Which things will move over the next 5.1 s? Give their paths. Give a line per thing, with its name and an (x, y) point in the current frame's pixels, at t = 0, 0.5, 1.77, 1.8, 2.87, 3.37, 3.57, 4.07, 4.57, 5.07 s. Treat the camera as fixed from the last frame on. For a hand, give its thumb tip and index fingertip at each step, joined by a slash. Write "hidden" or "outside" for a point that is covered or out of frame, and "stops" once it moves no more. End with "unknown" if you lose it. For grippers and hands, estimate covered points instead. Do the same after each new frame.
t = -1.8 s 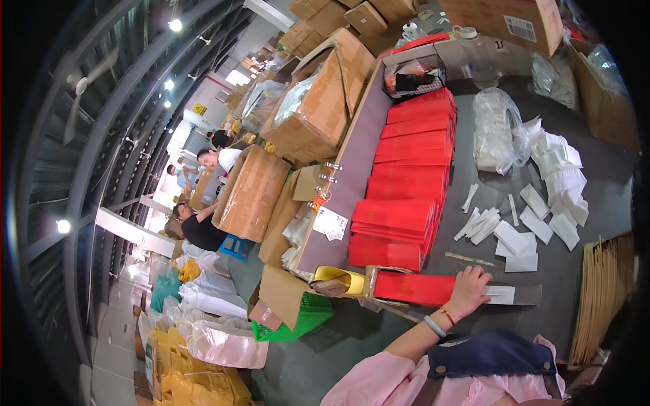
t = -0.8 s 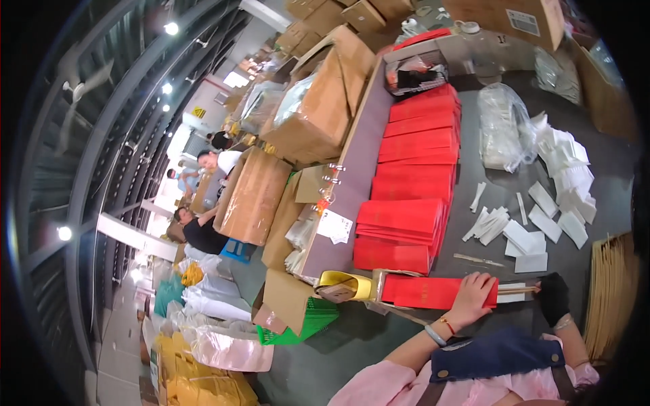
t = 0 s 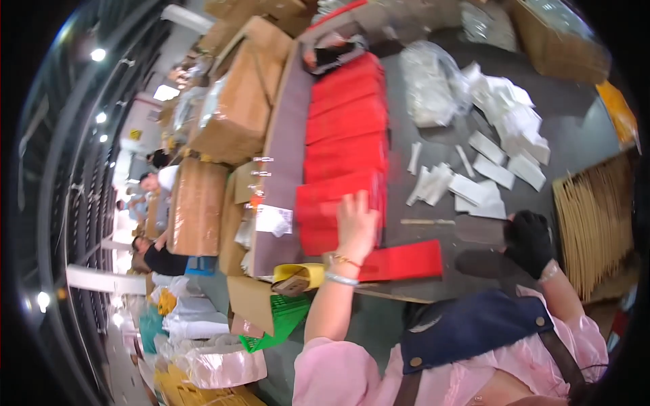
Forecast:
red paper sleeve: (394, 262) (388, 261) (393, 261) (393, 261) (393, 261) (390, 263) (387, 263) (402, 259) (401, 259) (391, 248)
clear plastic guide strip: (500, 232) (502, 234) (488, 241) (488, 241) (488, 241) (488, 241) (488, 241) (488, 241) (495, 238) (487, 243)
pair of wooden chopsticks: hidden hidden hidden hidden hidden (486, 241) (473, 249) hidden hidden hidden
folded white napkin: (489, 209) (489, 209) (489, 209) (489, 209) (480, 237) (467, 251) (467, 251) hidden hidden hidden
white toothpick packet: hidden hidden (424, 191) (425, 190) hidden (465, 255) hidden hidden hidden hidden
left hand: (376, 221)/(377, 217) (444, 253)/(419, 233) (428, 201)/(424, 201) (430, 202)/(428, 200) (468, 245)/(465, 237) (443, 267)/(438, 242) (438, 274)/(436, 242) (457, 262)/(458, 233) (458, 258)/(460, 230) (450, 243)/(451, 242)
right hand: (506, 252)/(514, 224) (499, 260)/(505, 231) (564, 233)/(574, 217) (565, 231)/(575, 216) (611, 242)/(615, 233) (522, 251)/(517, 240) (504, 251)/(502, 246) (479, 248)/(478, 242) (467, 252)/(472, 239) (496, 255)/(500, 228)

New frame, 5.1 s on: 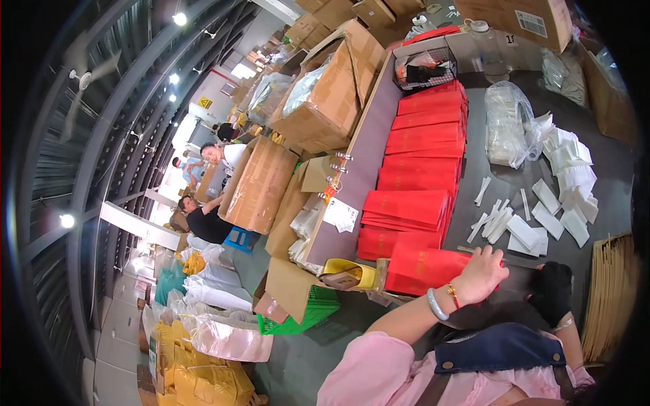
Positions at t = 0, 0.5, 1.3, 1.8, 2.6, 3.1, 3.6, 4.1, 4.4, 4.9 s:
red paper sleeve: (439, 270) (404, 204) stops
clear plastic guide strip: (528, 281) (530, 277) (527, 288) (513, 288) stops
pair of wooden chopsticks: hidden hidden hidden hidden hidden hidden hidden (596, 247) (547, 273) (510, 290)
folded white napkin: hidden hidden hidden (523, 233) (531, 253) (528, 248) (527, 247) (508, 291) stops
white toothpick packet: hidden hidden hidden hidden (505, 246) (507, 261) (509, 275) (510, 289) (506, 292) hidden
left hand: (493, 277)/(494, 276) (485, 282)/(481, 262) (483, 290)/(469, 264) (480, 288)/(469, 260) (493, 250)/(492, 248) (510, 260)/(510, 247) (511, 254)/(510, 247) (498, 297)/(501, 283) (490, 302)/(493, 280) (475, 302)/(482, 274)
right hand: (529, 299)/(540, 274) (537, 299)/(549, 272) (523, 307)/(537, 279) (493, 302)/(502, 281) (546, 271)/(547, 253) (610, 283)/(617, 276) (604, 259)/(609, 250) (609, 286)/(611, 277) (575, 289)/(573, 279) (539, 297)/(538, 290)

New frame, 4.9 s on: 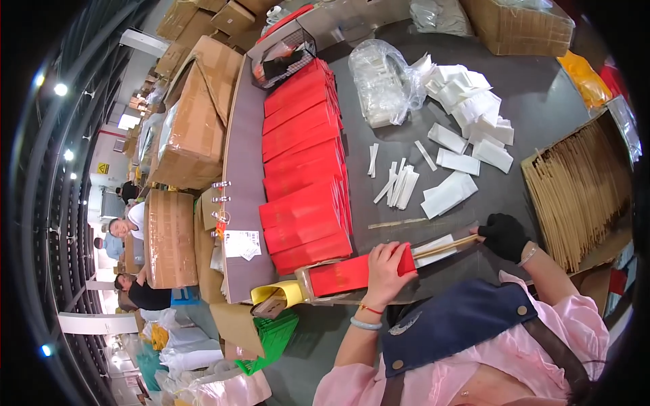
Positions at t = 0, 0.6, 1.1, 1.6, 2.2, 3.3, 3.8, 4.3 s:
red paper sleeve: (361, 272) (369, 270) (299, 221) (297, 212) stops
clear plastic guide strip: (447, 247) (456, 236) (470, 229) (463, 239) (454, 246) stops
folded white napkin: (444, 199) (444, 199) (444, 199) (444, 199) (444, 199) (446, 198) (449, 196) (446, 250)
left hand: (414, 274)/(408, 246) (425, 256)/(433, 236) (347, 227)/(342, 219) (414, 259)/(382, 241) (418, 257)/(388, 237) (434, 212)/(430, 210) (439, 212)/(431, 199) (435, 255)/(434, 245)
right hand: (482, 240)/(478, 234) (455, 248)/(456, 225) (479, 246)/(481, 216) (467, 258)/(468, 226) (452, 265)/(456, 238) (494, 222)/(493, 201) unknown

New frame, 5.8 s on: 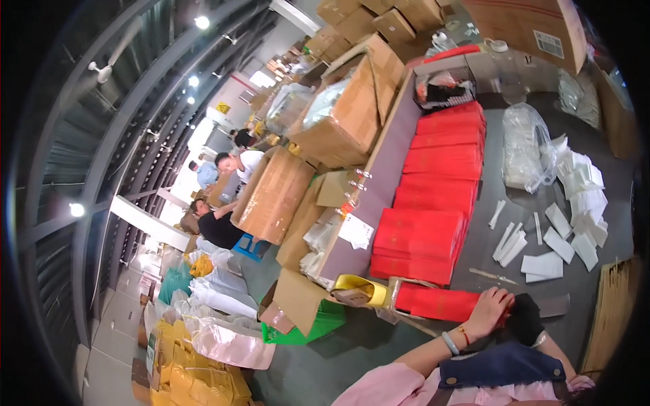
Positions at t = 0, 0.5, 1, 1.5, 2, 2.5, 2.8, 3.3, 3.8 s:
red paper sleeve: (449, 304) (425, 235) (420, 228) stops
clear plastic guide strip: (540, 308) (543, 298) (537, 310) (521, 309) stops
left hand: (501, 317)/(512, 292) (464, 259)/(468, 255) (495, 310)/(481, 283) (496, 303)/(485, 274) (501, 248)/(500, 244) (493, 246)/(490, 246) (500, 255)/(496, 255) (503, 269)/(499, 267) (524, 269)/(521, 265)
right hand: (507, 319)/(515, 310) (544, 316)/(557, 290) (536, 325)/(547, 301) (500, 321)/(509, 298) (576, 311)/(586, 290) (605, 313)/(616, 297) unknown

